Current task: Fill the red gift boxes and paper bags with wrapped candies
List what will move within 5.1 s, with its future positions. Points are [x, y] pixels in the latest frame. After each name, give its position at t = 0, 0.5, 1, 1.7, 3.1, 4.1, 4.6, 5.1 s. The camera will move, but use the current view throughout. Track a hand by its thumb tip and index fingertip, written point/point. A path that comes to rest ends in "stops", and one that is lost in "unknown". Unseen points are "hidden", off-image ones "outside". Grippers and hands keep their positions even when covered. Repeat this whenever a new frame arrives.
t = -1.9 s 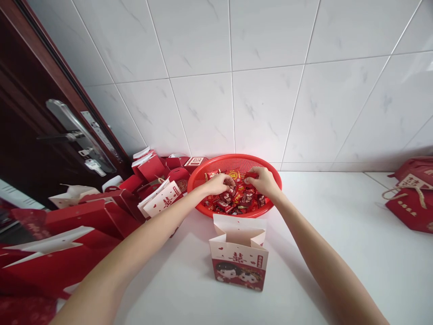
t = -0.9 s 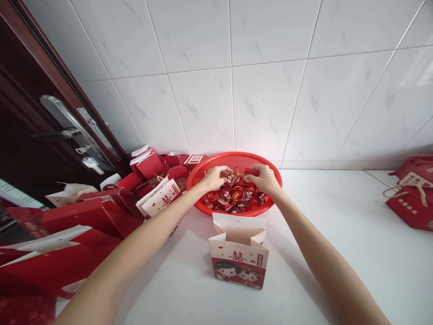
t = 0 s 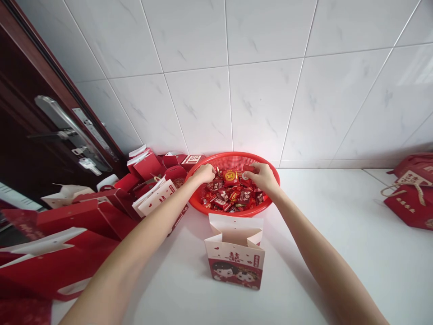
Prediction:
left hand: [211, 180]/[215, 180] [214, 189]/[215, 185] [217, 184]/[216, 182] [225, 170]/[228, 164] [218, 191]/[218, 182] [248, 168]/[246, 165] [236, 182]/[240, 178] [219, 205]/[226, 200]
right hand: [245, 174]/[251, 176] [244, 173]/[244, 176] [245, 170]/[243, 170] [242, 170]/[242, 167] [244, 172]/[242, 167] [243, 166]/[245, 164] [249, 162]/[250, 163] [248, 165]/[249, 164]

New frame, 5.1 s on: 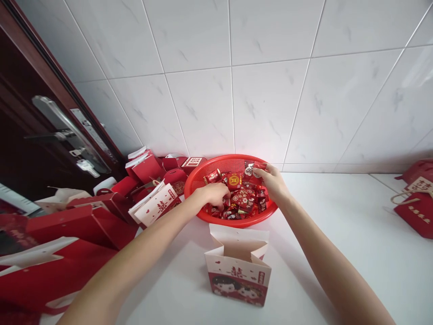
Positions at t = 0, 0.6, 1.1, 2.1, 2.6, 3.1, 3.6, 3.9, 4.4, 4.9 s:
left hand: [221, 210]/[227, 205] [224, 195]/[224, 188] [227, 213]/[225, 209] [239, 183]/[233, 179] [232, 191]/[231, 189] [217, 204]/[221, 198] [230, 177]/[232, 174] [219, 187]/[225, 185] [231, 218]/[234, 200] unknown
right hand: [251, 169]/[252, 168] [249, 170]/[251, 169] [249, 171]/[250, 170] [243, 175]/[245, 173] [242, 176]/[244, 173] [246, 172]/[248, 170] [248, 171]/[251, 170] stops

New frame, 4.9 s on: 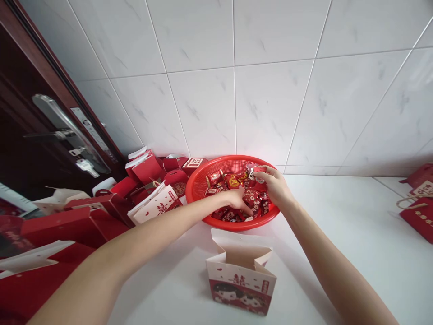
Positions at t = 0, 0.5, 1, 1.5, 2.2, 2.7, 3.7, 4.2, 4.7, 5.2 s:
bunch of red and silver wrapped candies: [256, 173] [259, 172] [259, 173] [259, 174] [258, 174] [258, 174] [259, 173] [259, 173] [263, 173] [265, 170]
right hand: [253, 172]/[254, 172] [255, 169]/[257, 169] [255, 170]/[256, 169] [255, 171]/[256, 170] [254, 171]/[255, 171] [254, 170]/[256, 170] [255, 170]/[256, 170] [255, 169]/[256, 170] [262, 167]/[264, 168] [268, 165]/[270, 167]

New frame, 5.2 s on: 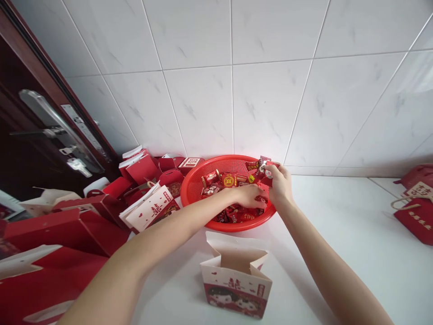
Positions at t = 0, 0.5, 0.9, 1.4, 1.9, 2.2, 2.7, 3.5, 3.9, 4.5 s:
dark red wrapped candy: hidden hidden hidden hidden [242, 183] [240, 177] [240, 170] [238, 162] [232, 170] [226, 176]
right hand: [265, 166]/[267, 167] [264, 166]/[267, 167] [264, 166]/[266, 167] [264, 167]/[266, 168] [263, 166]/[266, 167] [263, 166]/[265, 167] [263, 167]/[266, 167] [262, 165]/[265, 165] [255, 165]/[256, 167] [249, 167]/[249, 167]

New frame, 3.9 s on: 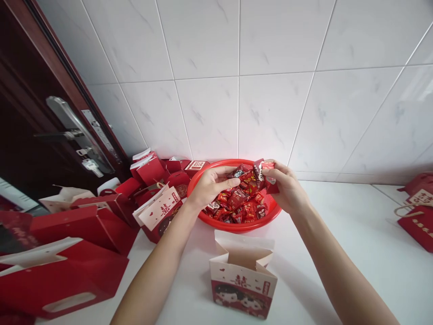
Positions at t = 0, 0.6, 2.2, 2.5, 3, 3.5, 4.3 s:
paper gift bag with cartoon wedding couple: [243, 280] [243, 280] hidden [244, 277] [244, 264] [244, 271] [245, 284]
bunch of red and silver wrapped candies: [265, 175] [261, 176] [252, 227] [252, 249] [258, 247] [249, 250] [243, 271]
right hand: [261, 169]/[262, 171] [256, 170]/[255, 170] [248, 232]/[238, 224] [249, 255]/[238, 255] [259, 239]/[259, 255] [255, 241]/[254, 259] [255, 264]/[251, 282]

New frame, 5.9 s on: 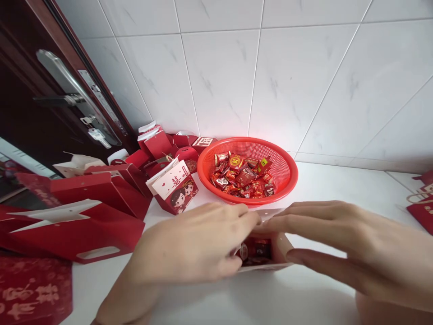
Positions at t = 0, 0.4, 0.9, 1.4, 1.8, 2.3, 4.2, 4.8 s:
paper gift bag with cartoon wedding couple: [258, 248] [259, 225] [265, 222] [267, 209] [268, 217] [274, 208] [419, 215] [410, 213]
left hand: [242, 252]/[254, 233] [238, 204]/[248, 192] [247, 194]/[253, 188] [248, 171]/[255, 148] [249, 164]/[253, 163] [252, 165]/[255, 162] [286, 212]/[298, 213] [172, 175]/[169, 163]
right hand: [288, 249]/[264, 247] [294, 208]/[280, 197] [278, 197]/[295, 192] [291, 178]/[294, 170] [299, 177]/[292, 169] [290, 170]/[288, 163] [397, 167]/[399, 169] [249, 250]/[245, 258]

